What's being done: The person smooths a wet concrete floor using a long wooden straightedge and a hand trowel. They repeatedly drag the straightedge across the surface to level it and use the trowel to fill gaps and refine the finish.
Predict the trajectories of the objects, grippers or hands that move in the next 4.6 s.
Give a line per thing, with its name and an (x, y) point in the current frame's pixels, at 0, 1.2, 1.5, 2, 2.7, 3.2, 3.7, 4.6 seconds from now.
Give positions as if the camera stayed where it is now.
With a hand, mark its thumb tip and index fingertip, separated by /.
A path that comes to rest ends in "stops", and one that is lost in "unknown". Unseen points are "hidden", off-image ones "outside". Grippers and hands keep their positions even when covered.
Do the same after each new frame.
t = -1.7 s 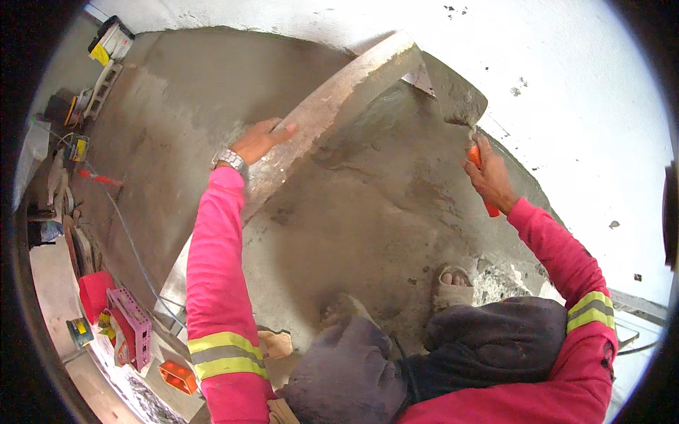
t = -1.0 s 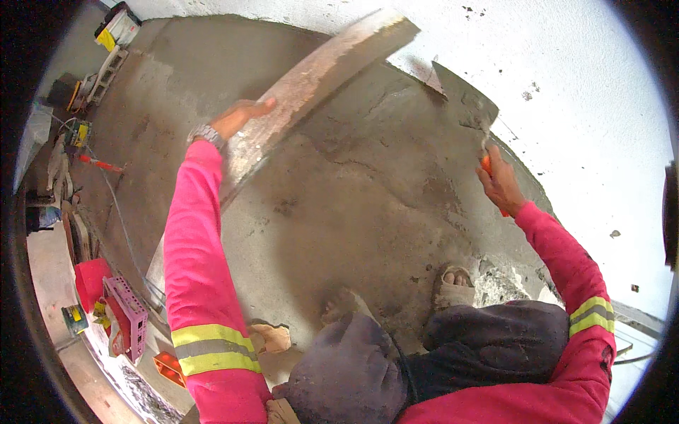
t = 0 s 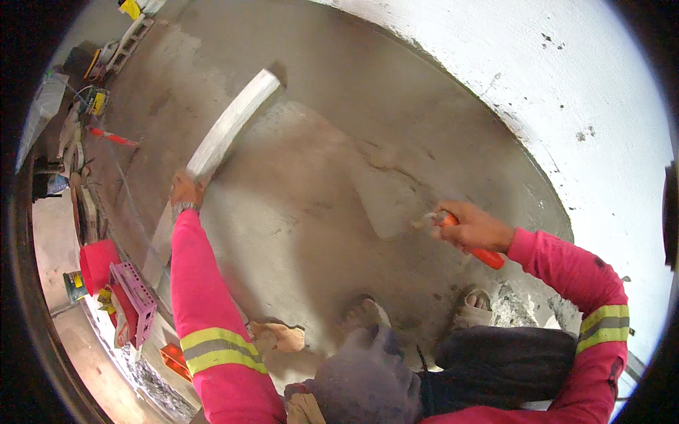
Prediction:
long wooden straightedge: (202, 164) (184, 184) (183, 186) (182, 186) (183, 185) (180, 187) (184, 183) (174, 186)
orange-handled trowel: (414, 217) (251, 105) (284, 136) (280, 139) (302, 172) (286, 144) (305, 177) (317, 202)
left hand: (198, 183)/(179, 170) (182, 208)/(162, 197) (180, 209)/(161, 198) (179, 210)/(160, 199) (180, 209)/(161, 198) (178, 209)/(160, 197) (180, 203)/(162, 191) (174, 208)/(156, 197)
right hand: (436, 229)/(439, 225) (262, 108)/(262, 118) (296, 142)/(294, 150) (288, 142)/(288, 150) (310, 175)/(307, 182) (300, 152)/(297, 160) (321, 188)/(322, 193) (331, 207)/(328, 212)

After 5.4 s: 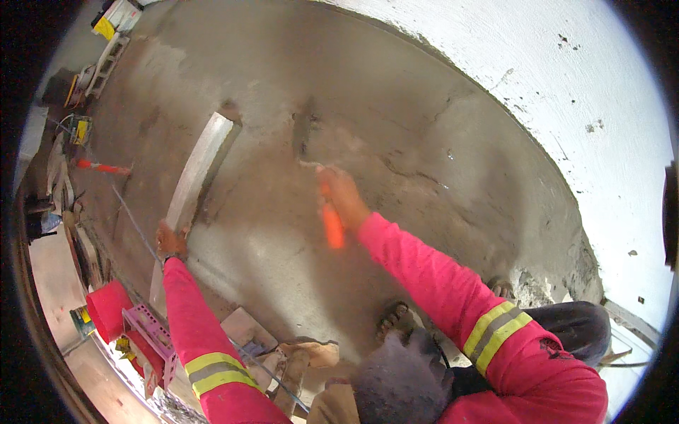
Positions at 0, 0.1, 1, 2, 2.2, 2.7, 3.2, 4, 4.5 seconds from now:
long wooden straightedge: (182, 204) (181, 206) (183, 201) (202, 207) (205, 207) (204, 206) (203, 207) (211, 196) (249, 139)
orange-handled trowel: (310, 162) (318, 167) (398, 253) (464, 211) (449, 159) (454, 157) (444, 165) (514, 280) (513, 271)
left hand: (182, 232)/(159, 221) (181, 232)/(159, 221) (178, 228)/(159, 218) (203, 227)/(179, 218) (206, 228)/(180, 218) (207, 228)/(181, 217) (205, 228)/(180, 218) (213, 215)/(187, 204) (271, 130)/(249, 103)
right hand: (323, 171)/(322, 180) (334, 175)/(333, 184) (410, 254)/(408, 257) (483, 208)/(478, 200) (473, 164)/(470, 163) (478, 161)/(478, 163) (468, 156)/(467, 157) (537, 284)/(538, 281) (535, 280)/(536, 272)

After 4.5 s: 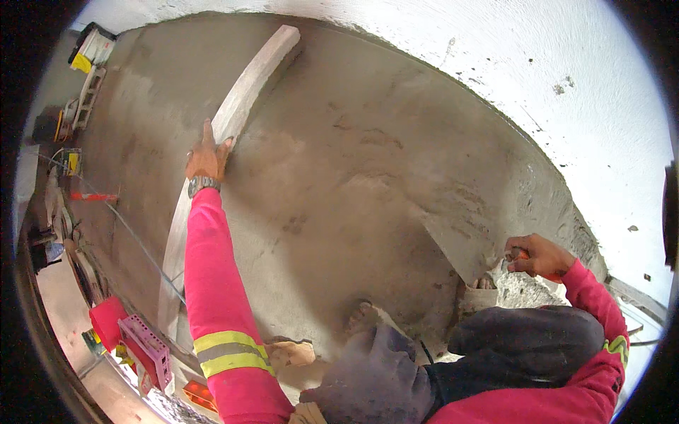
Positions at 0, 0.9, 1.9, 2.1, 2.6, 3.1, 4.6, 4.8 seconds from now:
long wooden straightedge: (210, 154) (215, 143) (214, 138) (215, 140) (201, 181) (207, 190) (214, 160) (214, 161)
orange-handled trowel: (485, 261) (478, 262) (469, 260) (468, 258) (468, 249) (454, 226) (211, 106) (214, 112)
left hand: (228, 142)/(206, 121) (218, 155)/(196, 121) (243, 112)/(243, 79) (243, 109)/(238, 80) (246, 111)/(230, 92) (254, 105)/(239, 87) (198, 243)/(172, 223) (197, 245)/(171, 226)
right hand: (511, 270)/(513, 261) (508, 272)/(508, 258) (497, 273)/(499, 258) (497, 272)/(499, 258) (495, 261)/(491, 248) (486, 241)/(481, 223) (243, 121)/(232, 104) (238, 118)/(224, 104)

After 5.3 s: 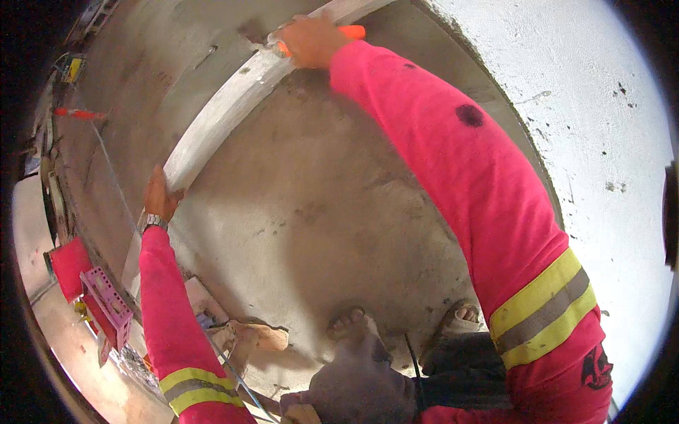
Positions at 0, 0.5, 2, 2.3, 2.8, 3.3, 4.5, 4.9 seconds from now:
long wooden straightedge: (217, 119) (217, 122) (255, 145) (252, 161) (281, 158) (294, 172) (347, 201) (356, 211)
orange-handled trowel: (251, 51) (249, 51) (285, 82) (284, 93) (317, 109) (342, 125) (402, 178) (417, 189)
left hand: (178, 195)/(157, 166) (178, 197)/(156, 167) (203, 222)/(180, 191) (208, 229)/(184, 200) (214, 230)/(192, 197) (220, 232)/(202, 198) (247, 246)/(233, 212) (254, 247)/(245, 218)
right hand: (287, 50)/(274, 42) (294, 56)/(284, 48) (329, 89)/(324, 82) (336, 97)/(331, 88) (357, 116)/(355, 109) (382, 141)/(380, 132) (437, 197)/(433, 185) (441, 204)/(442, 194)

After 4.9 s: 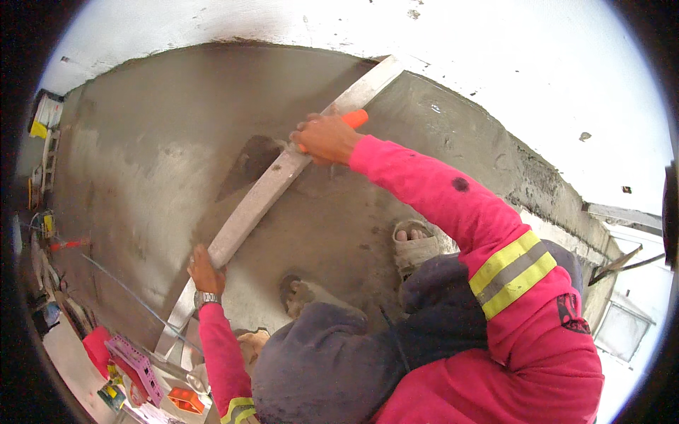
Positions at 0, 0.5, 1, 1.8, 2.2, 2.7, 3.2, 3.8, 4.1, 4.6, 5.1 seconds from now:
long wooden straightedge: (260, 196) (281, 195) (297, 197) (321, 223) (310, 205) (312, 185) (302, 173) (294, 174) (289, 170) stops
orange-handled trowel: (279, 151) (302, 153) (326, 152) (440, 142) (443, 237) (388, 247) (389, 243) (418, 225) (404, 218) (431, 265) (461, 235)
left hand: (219, 269)/(199, 246) (230, 267)/(213, 244) (243, 265)/(226, 239) (292, 258)/(279, 231) (258, 258)/(242, 227) (240, 257)/(223, 225) (224, 263)/(209, 216) (228, 262)/(207, 214) (223, 258)/(207, 213) stops
right hand: (306, 149)/(302, 142) (342, 156)/(329, 143) (366, 160)/(353, 145) (471, 167)/(465, 144) (472, 251)/(479, 237) (405, 254)/(408, 257) (397, 244)/(400, 246) (434, 228)/(436, 239) (418, 221)/(421, 227) (448, 266)/(447, 269) (479, 234)/(480, 240)

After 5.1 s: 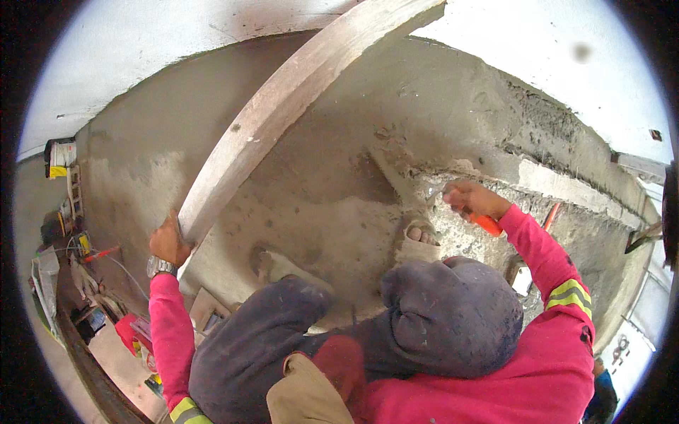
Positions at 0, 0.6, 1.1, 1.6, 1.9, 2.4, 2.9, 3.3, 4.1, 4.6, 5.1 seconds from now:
long wooden straightedge: (236, 155) (234, 154) (234, 152) (239, 143) (241, 137) (239, 134) (238, 136) (236, 135) (237, 133) (237, 141) (242, 187)
orange-handled trowel: (424, 197) (294, 186) (430, 125) (470, 116) (429, 95) (444, 143) (476, 167) (430, 193) (485, 175) (501, 179) (451, 169)
left hand: (189, 245)/(170, 207) (189, 241)/(172, 207) (187, 245)/(169, 211) (186, 246)/(167, 212) (187, 245)/(168, 211) (184, 246)/(166, 212) (185, 248)/(165, 213) (185, 246)/(167, 211) (184, 245)/(165, 210) (184, 246)/(166, 211) (200, 246)/(188, 216)
right hand: (448, 194)/(454, 201) (305, 183)/(315, 188) (455, 140)/(449, 149) (479, 130)/(474, 137) (451, 107)/(448, 117) (465, 158)/(461, 165) (496, 186)/(489, 193) (456, 200)/(450, 206) (498, 197)/(492, 202) (514, 196)/(512, 205) (469, 198)/(470, 182)

